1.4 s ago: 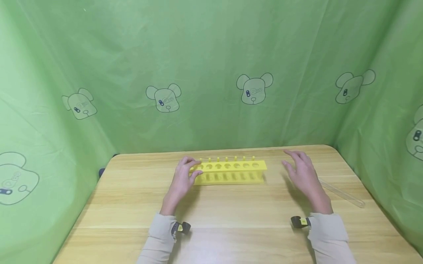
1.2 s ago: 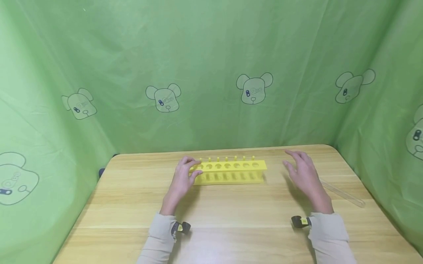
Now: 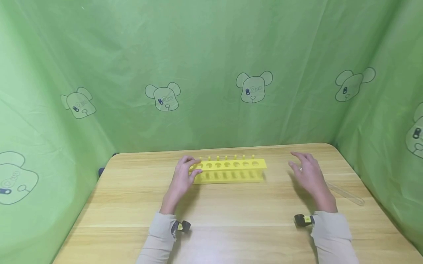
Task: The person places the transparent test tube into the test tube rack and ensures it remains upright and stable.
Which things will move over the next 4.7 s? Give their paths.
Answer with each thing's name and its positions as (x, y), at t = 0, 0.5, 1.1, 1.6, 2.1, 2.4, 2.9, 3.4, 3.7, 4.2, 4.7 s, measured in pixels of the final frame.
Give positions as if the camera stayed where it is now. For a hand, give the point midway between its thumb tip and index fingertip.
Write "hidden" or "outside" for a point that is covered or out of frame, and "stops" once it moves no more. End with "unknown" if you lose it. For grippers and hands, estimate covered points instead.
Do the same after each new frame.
right hand: (300, 156) (302, 158) (304, 158) (306, 160) (308, 163) (308, 163) (310, 166) (313, 168) stops

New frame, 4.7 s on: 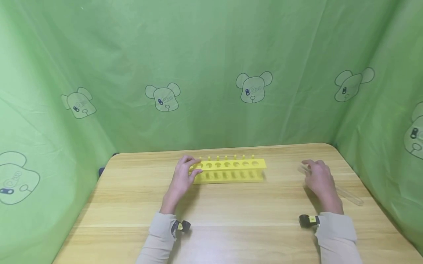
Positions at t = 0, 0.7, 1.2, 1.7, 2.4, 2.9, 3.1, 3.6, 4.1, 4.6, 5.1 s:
transparent test tube: (330, 186) (330, 181) (326, 177) (323, 173) (320, 168) (318, 165) (316, 164) (315, 161) (314, 158) (312, 155) (311, 153)
right hand: (314, 167) (317, 162) (319, 157) (320, 154) (324, 148) (326, 147) (325, 146) (324, 144) (326, 139) (328, 137) (326, 135)

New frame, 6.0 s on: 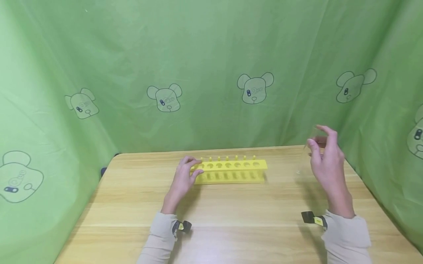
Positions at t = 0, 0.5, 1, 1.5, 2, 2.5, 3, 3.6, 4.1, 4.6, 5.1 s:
transparent test tube: (307, 150) (305, 149) (305, 148) (299, 147) (297, 145) (293, 144) (289, 143) (284, 141) (280, 141) (277, 141) (274, 140)
right hand: (322, 133) (321, 133) (320, 132) (315, 130) (311, 128) (307, 128) (302, 126) (297, 125) (293, 126) (290, 125) (287, 124)

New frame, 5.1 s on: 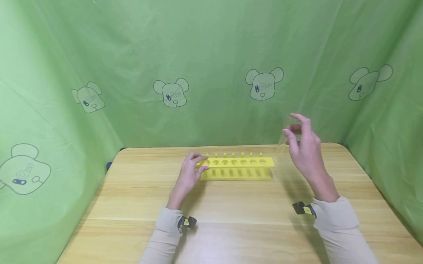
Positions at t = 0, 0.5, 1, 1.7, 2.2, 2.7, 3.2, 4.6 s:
transparent test tube: (283, 138) (280, 138) (277, 138) (273, 137) (271, 137) (268, 138) (267, 138) (259, 138)
right hand: (297, 122) (295, 122) (291, 122) (287, 122) (284, 123) (281, 123) (279, 124) (270, 124)

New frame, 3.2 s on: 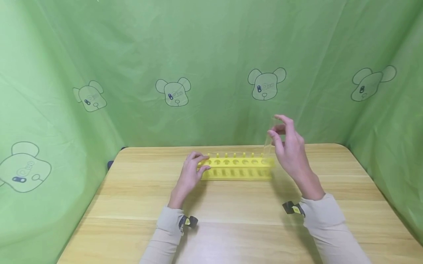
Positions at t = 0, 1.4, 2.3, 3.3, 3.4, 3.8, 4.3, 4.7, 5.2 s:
transparent test tube: (269, 138) (261, 138) (253, 138) (244, 137) (244, 137) (241, 138) (239, 139) (239, 141) (238, 143)
right hand: (282, 124) (273, 124) (265, 124) (256, 123) (255, 123) (253, 124) (251, 126) (250, 127) (249, 129)

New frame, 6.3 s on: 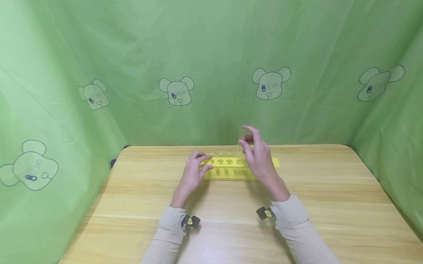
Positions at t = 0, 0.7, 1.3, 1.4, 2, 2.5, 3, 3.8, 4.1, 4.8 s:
right hand: (252, 134) (252, 136) (251, 138) (251, 138) (250, 139) (250, 140) stops

